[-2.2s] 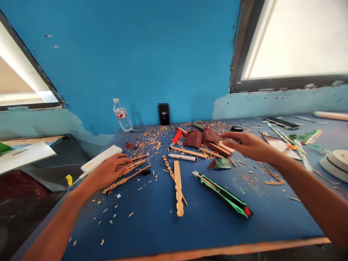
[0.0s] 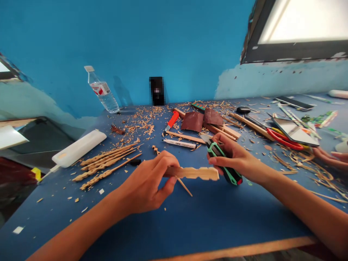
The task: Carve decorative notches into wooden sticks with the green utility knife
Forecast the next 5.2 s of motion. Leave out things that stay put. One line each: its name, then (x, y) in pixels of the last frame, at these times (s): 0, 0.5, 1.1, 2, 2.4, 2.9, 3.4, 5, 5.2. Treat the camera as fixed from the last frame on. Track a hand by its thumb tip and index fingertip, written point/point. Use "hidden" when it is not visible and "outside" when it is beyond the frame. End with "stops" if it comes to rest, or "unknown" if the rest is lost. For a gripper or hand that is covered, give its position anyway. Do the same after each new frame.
green utility knife: (222, 161) (220, 159) (218, 161) (215, 163) stops
flat notched wooden stick with drawn pattern: (188, 173) (188, 192) (182, 197) stops
bunch of carved wooden sticks: (106, 164) (106, 164) (106, 164) (105, 165) (104, 164) (105, 161) (106, 156) stops
left hand: (172, 177)/(179, 172) (175, 193)/(182, 192) (171, 201)/(179, 197) (116, 162)/(120, 148) (117, 159)/(116, 153) (120, 155)/(121, 146) (122, 149)/(120, 143) (127, 143)/(126, 133) (147, 154)/(151, 143)
right hand: (208, 160)/(215, 150) (205, 158)/(209, 148) (203, 163)/(203, 152) (204, 165)/(199, 156) stops

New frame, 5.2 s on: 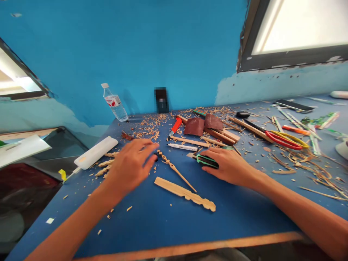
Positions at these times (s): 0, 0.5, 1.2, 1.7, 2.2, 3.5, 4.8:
green utility knife: (215, 164) (220, 160) (213, 156) (208, 171) (202, 175) (197, 179) (194, 176)
flat notched wooden stick with drawn pattern: (185, 194) (182, 183) (187, 174) (178, 173) (181, 173) (180, 170) (174, 168)
left hand: (154, 155)/(157, 146) (182, 187)/(180, 188) (189, 173)/(190, 179) (178, 174)/(180, 172) (186, 182)/(186, 170) (191, 178)/(185, 178) (183, 168)/(182, 173)
right hand: (205, 165)/(201, 156) (205, 162)/(209, 152) (201, 156)/(199, 155) (201, 180)/(196, 167) (194, 183)/(194, 177) (191, 186)/(188, 178) (184, 178)/(189, 175)

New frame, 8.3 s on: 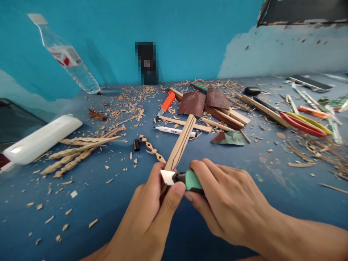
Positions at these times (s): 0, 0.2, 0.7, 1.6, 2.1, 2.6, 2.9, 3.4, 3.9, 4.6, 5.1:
green utility knife: (206, 183) (204, 177) (213, 178) (224, 149) (219, 175) (231, 145) (222, 163) (212, 181) (206, 185) (203, 174) (215, 182)
flat notched wooden stick with drawn pattern: (170, 170) (172, 165) (174, 164) (170, 172) (184, 179) (173, 168) (173, 170) (171, 168) (172, 169) (173, 161) (178, 167)
left hand: (182, 181)/(179, 181) (180, 175)/(177, 183) (184, 170)/(181, 178) (177, 175)/(178, 180) (189, 183)/(187, 192) (172, 169)/(179, 180) (170, 169)/(183, 177) (178, 179)/(180, 178) (182, 183)/(181, 173) (181, 171)/(178, 176) (187, 180)/(179, 175)
right hand: (190, 188)/(193, 181) (189, 177)/(195, 175) (188, 175)/(195, 168) (200, 151)/(208, 143) (198, 181)/(197, 182) (214, 144)/(213, 140) (202, 168)/(209, 157) (193, 189)/(192, 179) (188, 190)/(189, 180) (186, 175)/(190, 169) (199, 189)/(193, 179)

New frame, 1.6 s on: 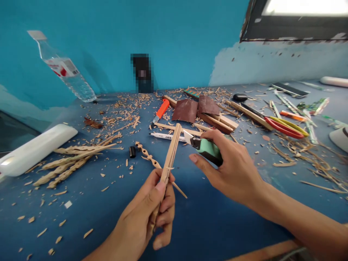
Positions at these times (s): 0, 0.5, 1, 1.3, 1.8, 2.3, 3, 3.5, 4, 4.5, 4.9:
green utility knife: (213, 154) (209, 178) (219, 150) (211, 167) (203, 184) (198, 188) (197, 177) (207, 185) (215, 180) (205, 181) (203, 182)
flat notched wooden stick with drawn pattern: (165, 178) (178, 183) (168, 173) (168, 175) (166, 173) (167, 174) (168, 167) (173, 173) (171, 177) (169, 174) (168, 174)
left hand: (171, 180)/(173, 185) (182, 186)/(181, 195) (166, 174)/(173, 184) (165, 174)/(177, 181) (171, 183)/(174, 182) (176, 187)/(175, 178) (175, 176)/(173, 181) (180, 184)/(174, 180) (177, 184)/(175, 184) (181, 190)/(175, 178) (181, 189)/(179, 186)
right hand: (193, 156)/(200, 148) (191, 184)/(190, 185) (205, 150)/(203, 146) (194, 172)/(200, 162) (186, 193)/(185, 183) (181, 193)/(183, 184) (181, 179)/(185, 174) (192, 192)/(186, 183) (203, 184)/(203, 184) (199, 180)/(198, 181) (193, 184)/(195, 182)

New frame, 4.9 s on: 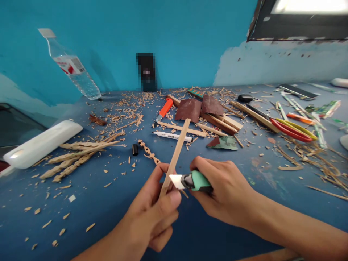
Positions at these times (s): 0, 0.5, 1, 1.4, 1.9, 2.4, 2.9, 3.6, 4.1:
green utility knife: (204, 182) (230, 151) (228, 179) (213, 176) (199, 192) (198, 183) (199, 174) (213, 169) (213, 179)
flat notched wooden stick with drawn pattern: (170, 173) (164, 174) (142, 156) (156, 165) (173, 165) (168, 163) (165, 160) (163, 169) (185, 171)
left hand: (183, 188)/(180, 185) (136, 166)/(185, 184) (151, 157)/(164, 161) (173, 188)/(170, 182) (207, 214)/(179, 198) unknown
right hand: (195, 183)/(197, 182) (205, 152)/(204, 153) (199, 175)/(193, 177) (199, 175)/(200, 174) (191, 189)/(193, 191) (193, 181)/(190, 178) (190, 171)/(186, 170) (192, 174)/(187, 173) (194, 185)/(202, 192)

